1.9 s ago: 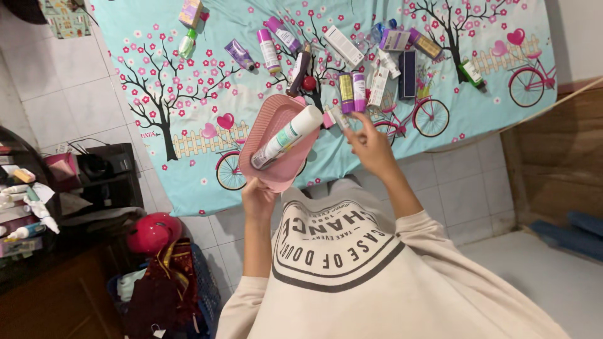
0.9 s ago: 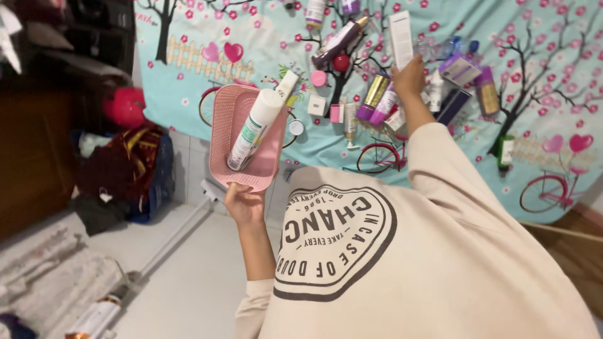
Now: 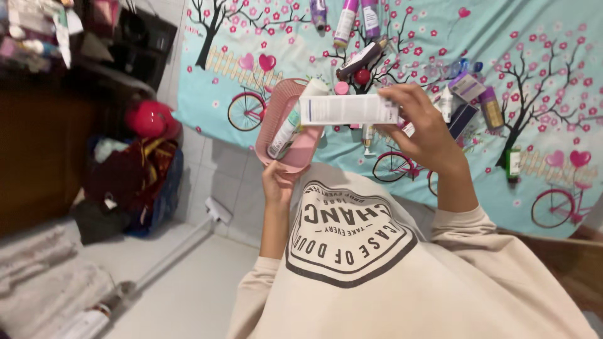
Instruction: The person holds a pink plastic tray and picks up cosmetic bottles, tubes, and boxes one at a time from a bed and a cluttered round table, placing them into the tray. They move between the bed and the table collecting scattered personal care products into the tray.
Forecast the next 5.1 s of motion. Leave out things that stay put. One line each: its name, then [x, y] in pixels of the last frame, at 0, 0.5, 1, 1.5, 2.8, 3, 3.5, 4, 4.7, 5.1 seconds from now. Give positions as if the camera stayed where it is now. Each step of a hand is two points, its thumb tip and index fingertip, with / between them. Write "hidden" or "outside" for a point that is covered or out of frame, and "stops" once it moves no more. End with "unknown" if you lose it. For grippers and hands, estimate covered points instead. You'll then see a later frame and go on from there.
pink plastic tray: [290, 125] [291, 143] [322, 133] [355, 132] [343, 158] [299, 183] [205, 227] [127, 199] [21, 119] outside
white spray can with teal label: [296, 121] [300, 135] [333, 128] [363, 120] [344, 160] [292, 182] [203, 221] [125, 195] [19, 113] outside
white box with blue stripe: [349, 110] [291, 170] [332, 152] [374, 145] [350, 182] [295, 209] [200, 253] [110, 221] outside outside
green bottle with black cap: [514, 164] [514, 164] [514, 164] [514, 164] [359, 164] [284, 192] [156, 253] [77, 197] outside outside
left hand: [282, 165]/[278, 143] [273, 180]/[266, 136] [299, 172]/[299, 132] [343, 172]/[343, 147] [329, 198]/[311, 159] [287, 221]/[265, 190] [206, 264]/[182, 244] [126, 236]/[114, 214] [20, 156]/[12, 129] outside
right hand: [381, 129]/[382, 93] [325, 159]/[310, 132] [404, 182]/[415, 165] [463, 153]/[482, 145] [366, 177]/[366, 157] [294, 202]/[289, 187] [169, 256]/[155, 245] [89, 200]/[69, 184] outside outside

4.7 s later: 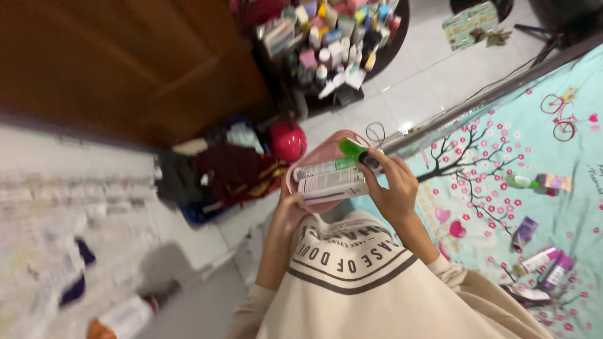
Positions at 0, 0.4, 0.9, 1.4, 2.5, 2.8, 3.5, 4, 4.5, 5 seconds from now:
pink plastic tray: [328, 171] [317, 97] [320, 47] [345, 1] outside outside outside outside outside outside
white spray can with teal label: [333, 168] [329, 104] [328, 58] [346, 23] outside outside outside outside outside outside
white box with blue stripe: [333, 186] [321, 112] [328, 61] [355, 12] [363, 1] [358, 1] outside outside outside outside
green bottle with black cap: [358, 153] [391, 62] outside outside outside stops
left hand: [303, 199]/[303, 161] [286, 122]/[286, 94] [296, 76]/[297, 63] [332, 27]/[325, 11] [336, 17]/outside [331, 22]/[320, 0] [342, 6]/outside [332, 5]/[316, 2] [331, 13]/[321, 3] [333, 7]/outside
right hand: [361, 164]/[372, 148] [395, 80]/[416, 64] outside outside outside outside outside outside outside outside

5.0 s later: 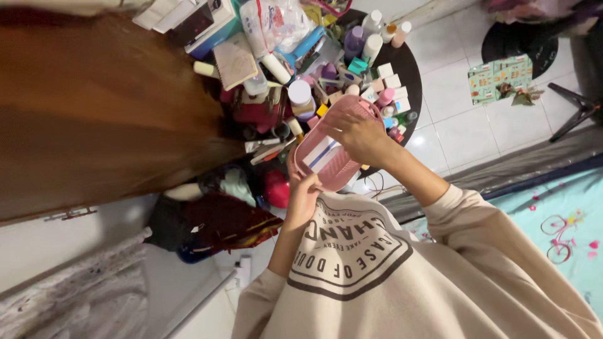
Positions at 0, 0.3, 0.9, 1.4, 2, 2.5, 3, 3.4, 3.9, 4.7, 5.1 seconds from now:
pink plastic tray: [337, 144] [323, 167] [319, 169] [336, 128] [351, 113] [339, 120] [342, 118] [343, 121] [346, 114] [334, 145] [286, 206]
white box with blue stripe: [325, 153] [312, 184] [438, 192] [473, 121] [489, 94] [479, 81] [477, 70] [412, 47] [383, 54] stops
left hand: [316, 179]/[297, 146] [302, 202]/[286, 166] [293, 205]/[287, 176] [321, 169]/[316, 150] [343, 156]/[333, 134] [335, 163]/[322, 141] [337, 160]/[329, 140] [339, 160]/[326, 142] [343, 149]/[328, 134] [314, 189]/[312, 166] [257, 237]/[263, 216]
right hand: [345, 138]/[323, 128] [340, 180]/[329, 158] [453, 200]/[468, 177] [480, 155]/[485, 127] [490, 129]/[468, 110] [451, 111]/[458, 89] [455, 94]/[465, 72] [402, 62]/[410, 45] [388, 69]/[383, 51] [427, 168]/[426, 163] [369, 255]/[373, 247]

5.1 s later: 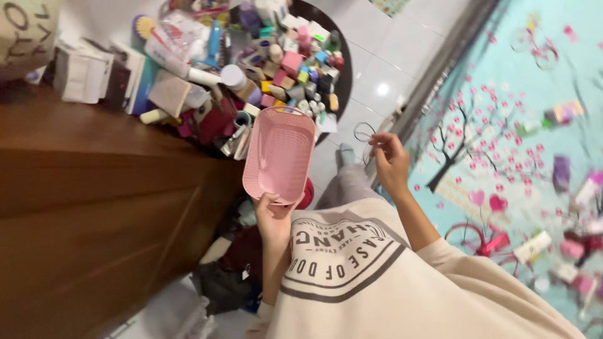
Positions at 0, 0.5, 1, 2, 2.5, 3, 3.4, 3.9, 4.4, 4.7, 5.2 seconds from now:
pink plastic tray: [280, 156] [370, 193] [464, 270] outside outside [532, 262] [521, 251] [579, 275] [566, 263] [522, 259] [516, 260]
red cosmetic tube: [494, 245] [494, 245] [494, 245] [494, 245] [494, 245] [481, 248] [572, 257] [597, 287] [580, 264] [534, 257] [529, 260]
left hand: [275, 196]/[269, 180] [346, 224]/[337, 192] [433, 290]/[423, 257] [579, 330]/[557, 287] outside/[583, 247] [538, 303]/[504, 269] [519, 280]/[487, 249] [562, 286]/[546, 246] [548, 281]/[532, 246] [512, 286]/[491, 251] [508, 288]/[487, 253]
right hand: [378, 147]/[376, 137] [435, 233]/[440, 227] outside outside [581, 326]/[582, 318] [487, 248]/[487, 240] [563, 264]/[578, 258] [598, 301]/outside outside [531, 265]/[531, 258] [529, 249]/[532, 244]

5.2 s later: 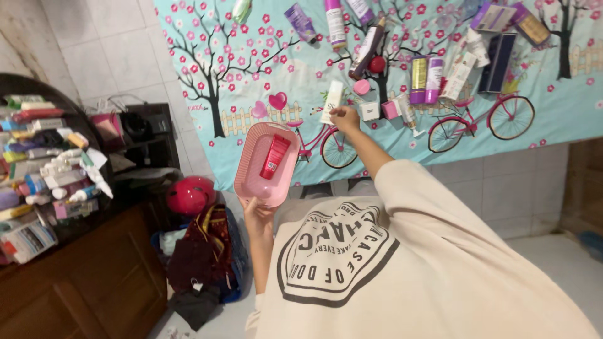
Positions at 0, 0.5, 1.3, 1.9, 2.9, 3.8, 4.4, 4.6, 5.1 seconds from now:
pink plastic tray: [267, 165] [315, 141] [310, 148] [314, 134] [362, 146] [412, 114] [460, 75] [455, 83] [440, 115]
red cosmetic tube: [275, 156] [329, 137] [317, 133] [325, 117] hidden [449, 96] [529, 33] [522, 47] [459, 123]
small white box marked 35: [332, 102] [328, 151] [324, 149] [326, 138] hidden [427, 117] [476, 82] [469, 92] hidden
dark purple spray bottle with gold cap: [367, 49] [367, 49] [371, 44] [385, 50] [366, 147] [427, 109] [477, 73] [470, 81] [451, 114]
long navy box: [497, 63] [497, 63] [497, 63] [497, 63] [497, 63] [493, 59] [501, 54] [524, 35] [447, 113]
left hand: [260, 199]/[240, 179] [294, 169]/[284, 135] [301, 182]/[283, 165] [300, 165]/[283, 143] [328, 176]/[324, 130] [403, 160]/[388, 123] [447, 127]/[424, 85] [441, 132]/[419, 89] [427, 164]/[394, 126]
right hand: [329, 118]/[331, 112] [352, 151]/[351, 145] [350, 63]/[362, 60] [372, 63]/[388, 56] [348, 156]/[358, 147] [491, 82]/[502, 75] [506, 67]/[502, 64] [545, 69]/[559, 43] [547, 83]/[540, 47]

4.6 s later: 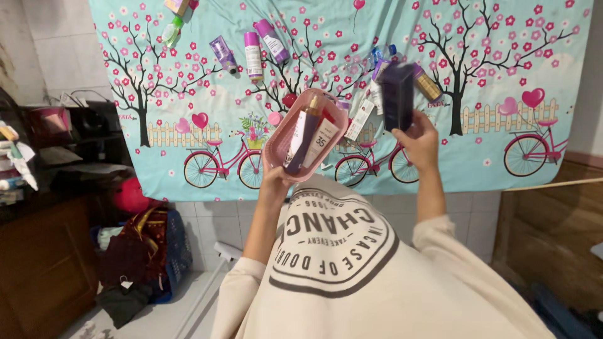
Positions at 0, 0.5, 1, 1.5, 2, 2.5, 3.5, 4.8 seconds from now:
pink plastic tray: [305, 135] [290, 161] [246, 207] [157, 287] [92, 297] [13, 264] outside outside
red cosmetic tube: [327, 117] [279, 160] [235, 207] [146, 296] [89, 299] [16, 275] outside outside
small white box marked 35: [320, 143] hidden hidden hidden hidden hidden outside outside
dark purple spray bottle with gold cap: [302, 137] [290, 158] [244, 203] [148, 289] [90, 292] [10, 264] outside outside
long navy box: [398, 96] [311, 163] [266, 206] [178, 278] [115, 288] outside outside outside
left hand: [285, 176]/[277, 135] [272, 202]/[257, 164] [238, 245]/[219, 210] [154, 328]/[140, 298] [101, 329]/[85, 306] [30, 300]/[21, 283] outside outside
right hand: [394, 131]/[407, 110] [338, 151]/[321, 123] [265, 178]/[253, 170] [158, 252]/[155, 245] [74, 268]/[76, 258] outside outside outside

